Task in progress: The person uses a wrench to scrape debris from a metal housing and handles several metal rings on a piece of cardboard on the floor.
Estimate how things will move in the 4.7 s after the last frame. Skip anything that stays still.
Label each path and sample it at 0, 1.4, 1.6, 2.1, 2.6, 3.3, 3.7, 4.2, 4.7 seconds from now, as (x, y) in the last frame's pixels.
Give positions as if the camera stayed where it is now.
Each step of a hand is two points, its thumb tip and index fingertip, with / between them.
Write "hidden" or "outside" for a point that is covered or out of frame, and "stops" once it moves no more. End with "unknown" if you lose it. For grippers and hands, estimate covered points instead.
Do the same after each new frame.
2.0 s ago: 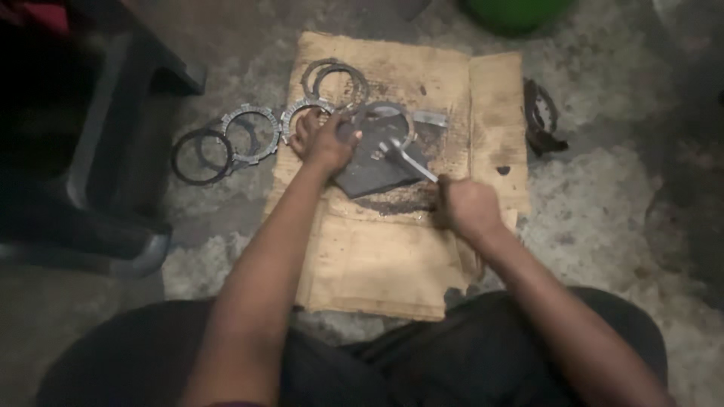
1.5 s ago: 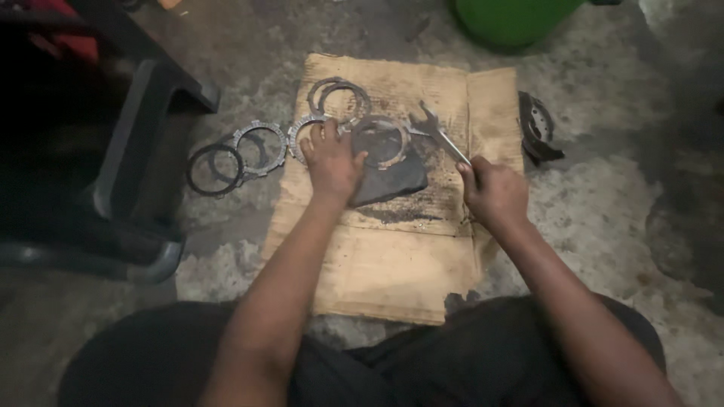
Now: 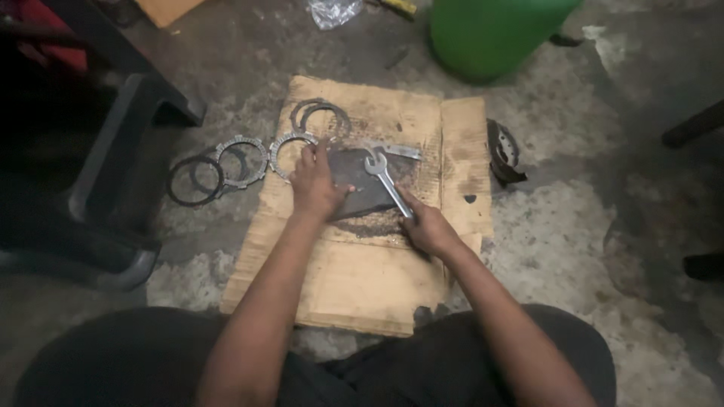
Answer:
silver open-end wrench: (393, 192) (395, 180) (393, 190) (394, 178) (397, 169) (397, 170) (398, 170) (387, 186) (383, 184)
worn clutch plate ring with brownish lining: (355, 167) (343, 166) (341, 168) (342, 160) stops
left hand: (351, 188)/(324, 141) (346, 184)/(308, 152) (346, 185)/(308, 152) (341, 180)/(310, 149) (344, 183)/(319, 143) stops
right hand: (403, 221)/(397, 183) (406, 195)/(408, 208) (399, 201)/(405, 216) (402, 192)/(410, 206) (401, 189)/(405, 201) (402, 187)/(408, 202) (403, 188)/(408, 200) (395, 195)/(403, 207) (394, 194)/(402, 203)

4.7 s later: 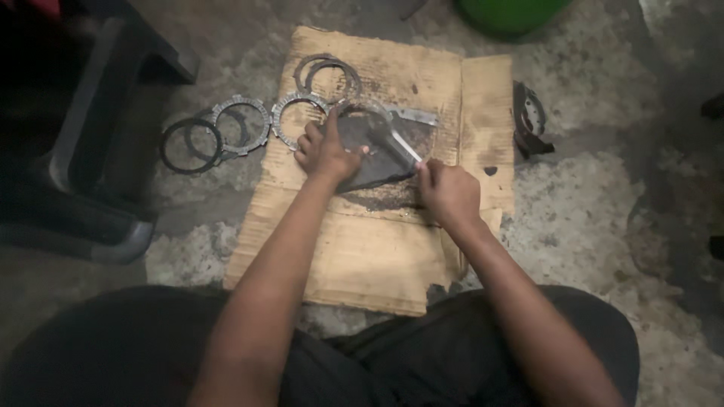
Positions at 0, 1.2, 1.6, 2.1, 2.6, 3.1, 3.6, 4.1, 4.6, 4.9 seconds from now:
silver open-end wrench: (407, 153) (419, 140) (440, 133) (411, 157) (413, 149) (438, 120) (402, 159) (421, 134) (409, 149) (451, 111)
right hand: (421, 164)/(428, 173) (426, 165)/(434, 173) (436, 162)/(440, 174) (421, 165)/(428, 177) (422, 166)/(432, 172) (431, 154)/(439, 160) (410, 169)/(423, 175) (426, 159)/(433, 165) (420, 159)/(428, 168) (441, 147)/(444, 164)

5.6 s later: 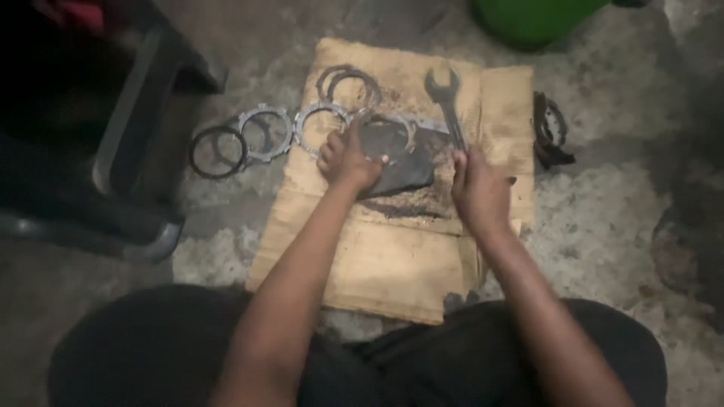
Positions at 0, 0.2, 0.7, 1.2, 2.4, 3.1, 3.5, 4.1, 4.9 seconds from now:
silver open-end wrench: (455, 127) (428, 163) (455, 127) (439, 168) (459, 155) (501, 111) (459, 131) (496, 110) (441, 153)
left hand: (384, 160)/(355, 116) (386, 159)/(356, 116) (386, 159)/(357, 115) (385, 159)/(355, 118) (382, 159)/(360, 116) (380, 161)/(363, 118) (388, 169)/(362, 119) (383, 151)/(369, 116) (356, 145)/(342, 119)
right hand: (453, 166)/(458, 170) (439, 177)/(450, 183) (455, 165)/(463, 168) (451, 172)/(463, 180) (487, 164)/(480, 155) (484, 136)/(474, 133) (475, 151)/(474, 139) (490, 144)/(488, 134) (452, 173)/(451, 161)

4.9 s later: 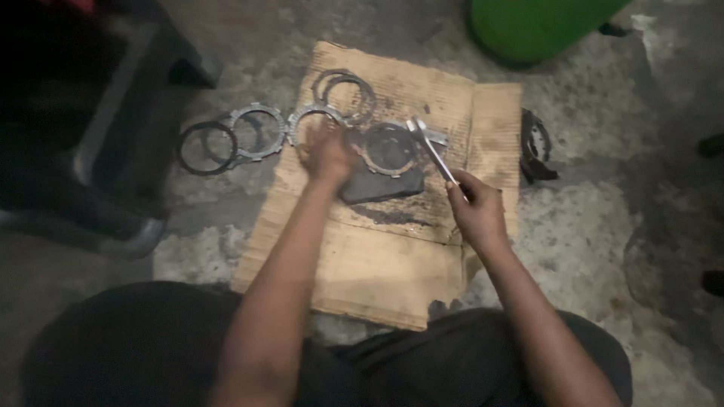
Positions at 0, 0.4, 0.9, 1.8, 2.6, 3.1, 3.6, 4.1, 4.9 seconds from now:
silver open-end wrench: (440, 164) (439, 170) (440, 166) (409, 161) (391, 163) (392, 152) (398, 157) (397, 160) (390, 152)
worn clutch plate ring with brownish lining: (388, 149) (404, 143) (399, 158) (392, 165) (387, 161) (388, 161) (386, 163) (390, 160) (391, 158)
left hand: (356, 152)/(343, 126) (400, 164)/(368, 131) (376, 160)/(379, 134) (366, 157)/(349, 130) stops
right hand: (450, 184)/(450, 172) (448, 189)/(449, 174) (450, 188)/(449, 170) (426, 193)/(416, 162) (405, 183)/(400, 164) (403, 182)/(399, 162) (406, 176)/(405, 151) (401, 180)/(399, 159) (402, 179)/(396, 152)

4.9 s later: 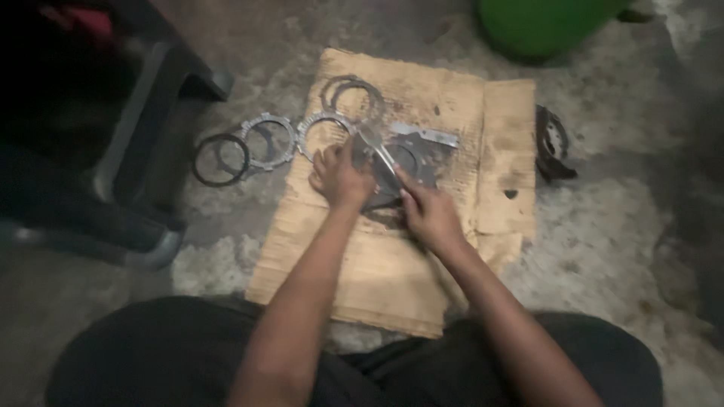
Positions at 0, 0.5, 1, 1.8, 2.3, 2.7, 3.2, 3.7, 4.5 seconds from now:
silver open-end wrench: (389, 163) (407, 152) (408, 175) (443, 157) (435, 163) (443, 146) (422, 158) (419, 168) (433, 149)
left hand: (371, 164)/(351, 138) (368, 163)/(349, 138) (364, 164)/(348, 137) (402, 199)/(367, 146) (392, 183)/(365, 136) (391, 186)/(363, 130) (394, 181)/(368, 127) (394, 184)/(366, 131) (393, 178)/(367, 128)
right hand: (402, 189)/(396, 163) (415, 183)/(414, 155) (407, 192)/(402, 176) (446, 180)/(444, 162) (445, 191)/(447, 159) (449, 185)/(448, 157) (442, 203)/(427, 165) (441, 209)/(430, 164) (441, 198)/(441, 151)

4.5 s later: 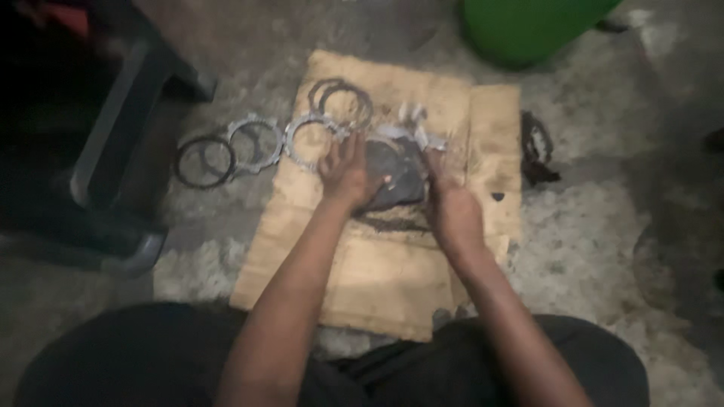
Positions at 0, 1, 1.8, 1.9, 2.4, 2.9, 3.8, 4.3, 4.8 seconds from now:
silver open-end wrench: (425, 150) (464, 158) (484, 130) (505, 109) (422, 195) (445, 201) (427, 200) (448, 175) (419, 203)
left hand: (386, 180)/(359, 131) (383, 173)/(379, 131) (379, 176)/(350, 138) (375, 182)/(355, 139) (362, 210)/(343, 174) (392, 234)/(363, 180) (388, 216)/(369, 171) stops
right hand: (434, 199)/(433, 153) (462, 180)/(472, 155) (481, 162)/(474, 153) (505, 153)/(496, 144) (431, 217)/(428, 222) (452, 221)/(453, 206) (439, 224)/(439, 201) (448, 219)/(452, 191) (433, 221)/(434, 231)

